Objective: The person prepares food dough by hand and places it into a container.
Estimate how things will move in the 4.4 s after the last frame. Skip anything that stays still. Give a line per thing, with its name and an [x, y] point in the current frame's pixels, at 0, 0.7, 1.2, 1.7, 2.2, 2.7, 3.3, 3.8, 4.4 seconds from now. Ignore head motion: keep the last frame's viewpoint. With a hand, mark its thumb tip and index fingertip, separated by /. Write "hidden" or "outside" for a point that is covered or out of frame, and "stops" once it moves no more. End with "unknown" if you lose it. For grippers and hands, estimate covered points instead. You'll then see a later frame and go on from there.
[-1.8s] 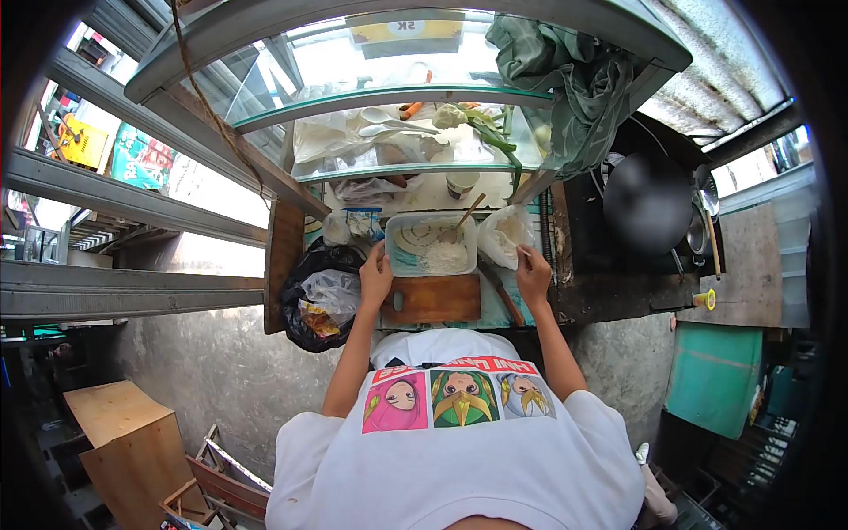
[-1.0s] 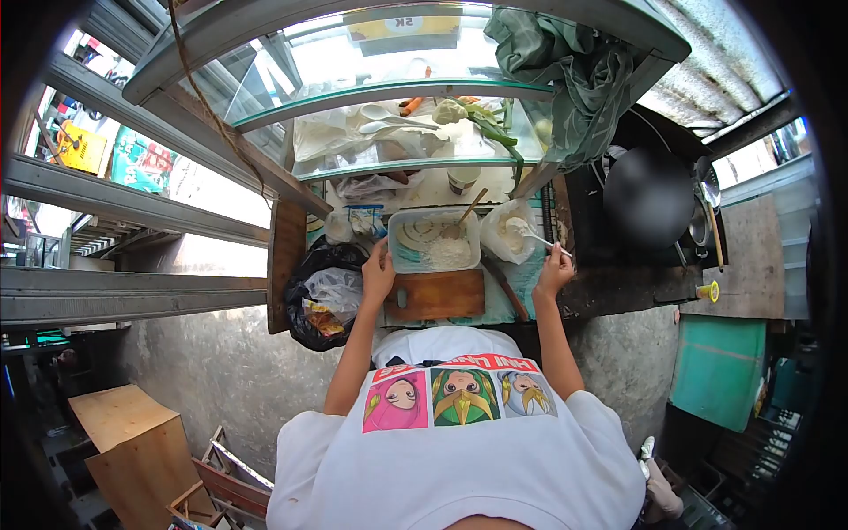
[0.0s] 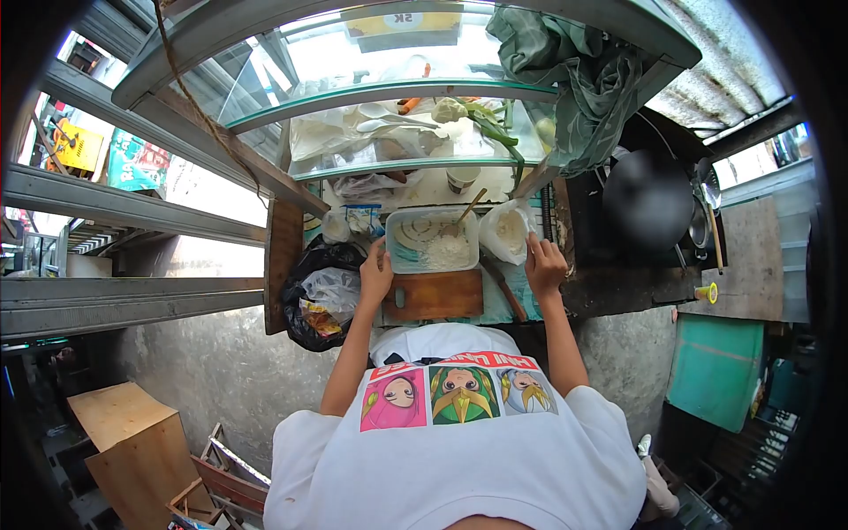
white plastic spoon: [525, 232] [531, 244] [533, 240] [486, 241] [526, 230] [525, 249] [533, 241] [493, 240] [524, 246]
right hand: [531, 243]/[532, 236] [542, 244]/[534, 247] [554, 245]/[544, 248] [504, 264]/[503, 256] [532, 250]/[533, 241] [533, 257]/[528, 258] [551, 248]/[540, 252] [508, 262]/[507, 255] [530, 255]/[532, 253]

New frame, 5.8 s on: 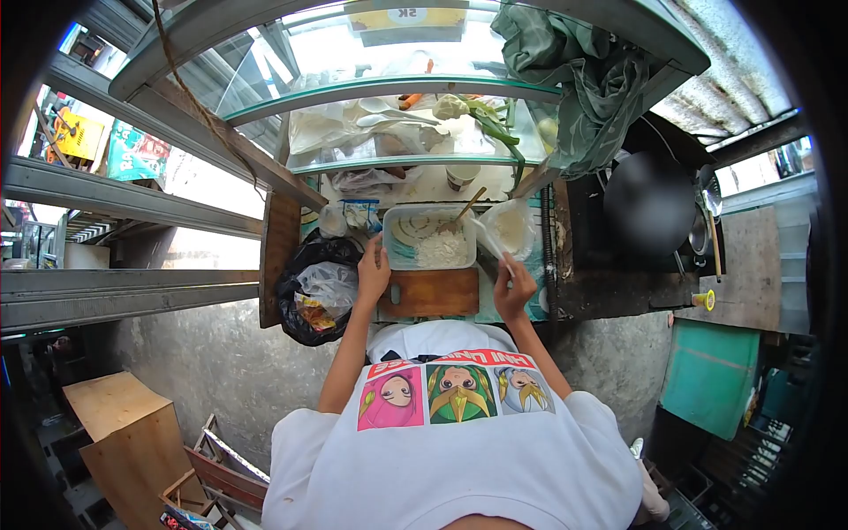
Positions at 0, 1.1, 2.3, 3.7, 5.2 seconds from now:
white plastic spoon: [492, 242] [528, 250] [531, 253] hidden hidden
left hand: [384, 249]/[380, 232] [383, 249]/[381, 234] [384, 250]/[382, 235] [315, 225]/[314, 225] [328, 245]/[326, 244]
right hand: [500, 262]/[501, 254] [542, 256]/[535, 257] [534, 254]/[541, 248] [526, 255]/[530, 263] [347, 237]/[354, 240]

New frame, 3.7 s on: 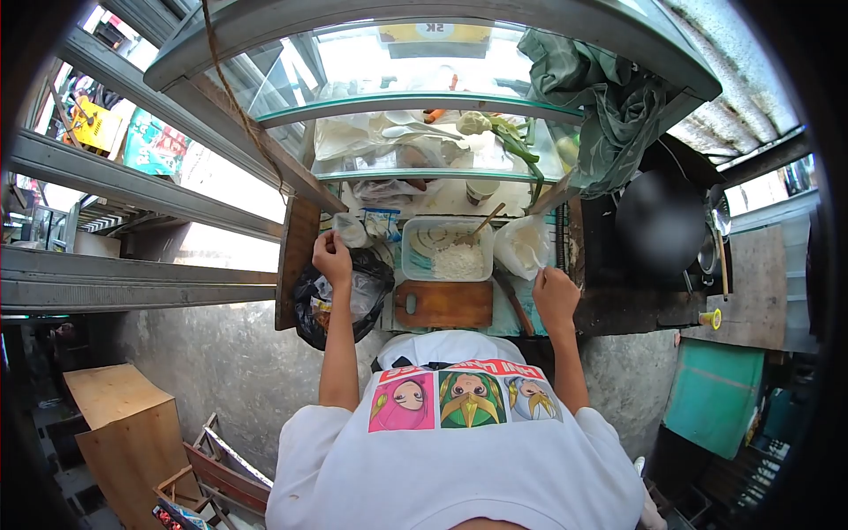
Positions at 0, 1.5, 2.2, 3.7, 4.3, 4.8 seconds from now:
white plastic spoon: hidden hidden [382, 241] [396, 249] [423, 251] [482, 264]
small clear bag of white powder: [348, 231] [352, 242] [367, 236] [360, 245] [369, 243] [369, 243]
left hand: [336, 232]/[335, 232] [349, 252]/[346, 251] [357, 243]/[354, 240] [364, 253]/[360, 252] stops
right hand: [541, 270]/[545, 278] [367, 245]/[374, 249] [392, 235]/[400, 250] [422, 245]/[430, 260] [454, 253]/[465, 266] [507, 270]/[508, 288]

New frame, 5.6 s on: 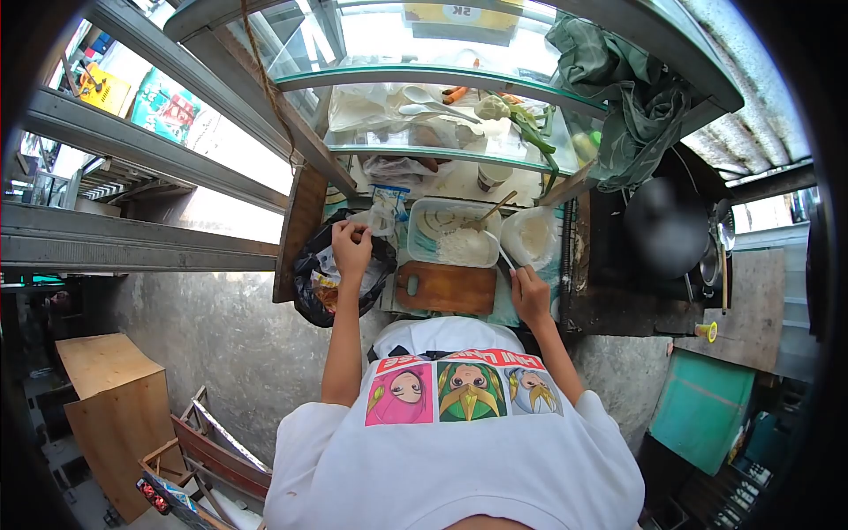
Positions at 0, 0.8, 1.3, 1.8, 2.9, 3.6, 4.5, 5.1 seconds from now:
white plastic spoon: [501, 250] [386, 226] [390, 223] [388, 230] [403, 228] [488, 242] [501, 252] [493, 251]
small clear bag of white powder: [378, 220] [374, 222] [378, 221] [379, 223] [378, 224] [365, 214] [358, 206] [359, 205]
left hand: [368, 231]/[363, 228] [365, 233]/[360, 230] [366, 228]/[363, 225] [373, 229]/[370, 225] [368, 228]/[363, 225] [349, 215]/[344, 216] [351, 214]/[339, 208] [350, 216]/[339, 209]
right hand: [513, 273]/[520, 281] [396, 245]/[402, 244] [394, 222]/[396, 230] [389, 229]/[393, 235] [431, 228]/[441, 244] [513, 253]/[514, 269] [519, 265]/[522, 280] [510, 275]/[516, 282]

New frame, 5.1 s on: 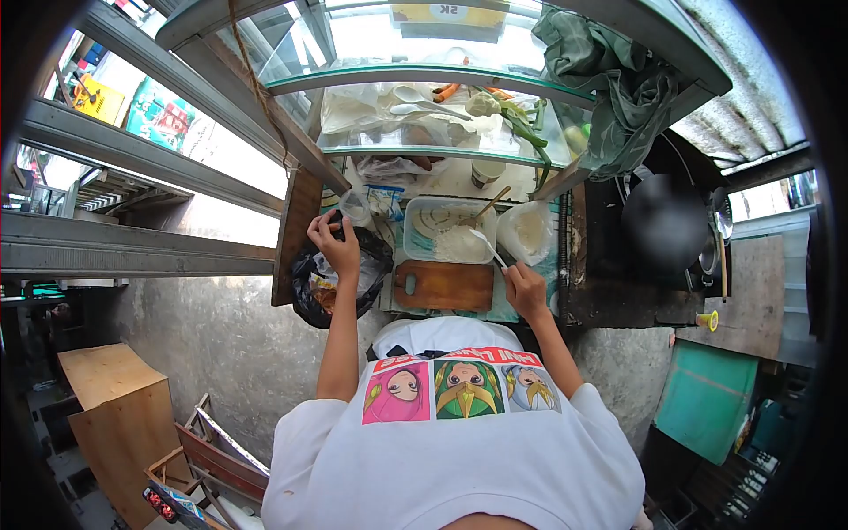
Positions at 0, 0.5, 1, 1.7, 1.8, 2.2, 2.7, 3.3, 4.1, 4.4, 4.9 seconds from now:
white plastic spoon: [489, 246] [368, 212] hidden hidden hidden hidden hidden hidden hidden hidden hidden
brown-handled mixing spoon: [490, 204] [490, 204] [490, 204] [489, 206] [486, 209] [475, 233] [472, 250] [476, 235] [472, 220] [483, 222] [485, 235]
left hand: [346, 217]/[334, 211] [339, 228]/[329, 218] [339, 232]/[327, 222] [399, 234]/[392, 233] [401, 231]/[392, 232] [404, 229]/[399, 232] stops
right hand: [506, 270]/[513, 277] [390, 231]/[401, 234] [375, 227]/[387, 183] [492, 202]/[501, 198] [488, 198]/[492, 199] [481, 243]/[481, 237] [477, 264]/[476, 260] [481, 239]/[482, 236] [480, 212]/[481, 214] [492, 204]/[492, 207] [484, 219]/[487, 223]

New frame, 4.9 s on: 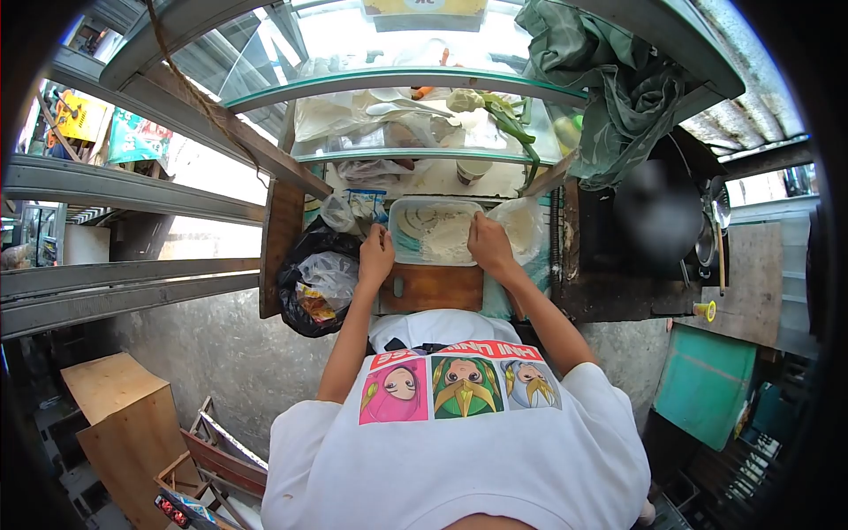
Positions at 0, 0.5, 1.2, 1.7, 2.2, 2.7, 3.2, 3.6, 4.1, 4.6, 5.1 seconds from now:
brown-handled mixing spoon: [472, 236] [450, 242] [462, 223] [470, 215] [485, 208] [485, 208] [485, 208] [482, 211] [476, 215] [474, 225] [474, 229]
paper cup: [472, 168] [472, 168] [472, 168] [472, 168] [472, 168] [470, 171] [459, 168] [440, 182] [432, 219] [435, 231] [435, 232]
left hand: [388, 232]/[385, 232] [388, 232]/[384, 232] [388, 232]/[385, 232] [389, 233]/[384, 234] [468, 186]/[452, 150] [482, 182]/[465, 155] [471, 181]/[462, 151] [446, 199]/[440, 169] [427, 225]/[423, 199] [422, 236]/[423, 210] [422, 239]/[421, 211]
right hand: [470, 221]/[474, 224] [463, 250]/[460, 246] [466, 219]/[467, 218] [469, 194]/[479, 186] [477, 227]/[488, 233] [507, 222]/[513, 227] [507, 218]/[509, 221] [486, 211]/[500, 198] [486, 204]/[487, 203] [488, 218]/[483, 219] [486, 223]/[483, 222]

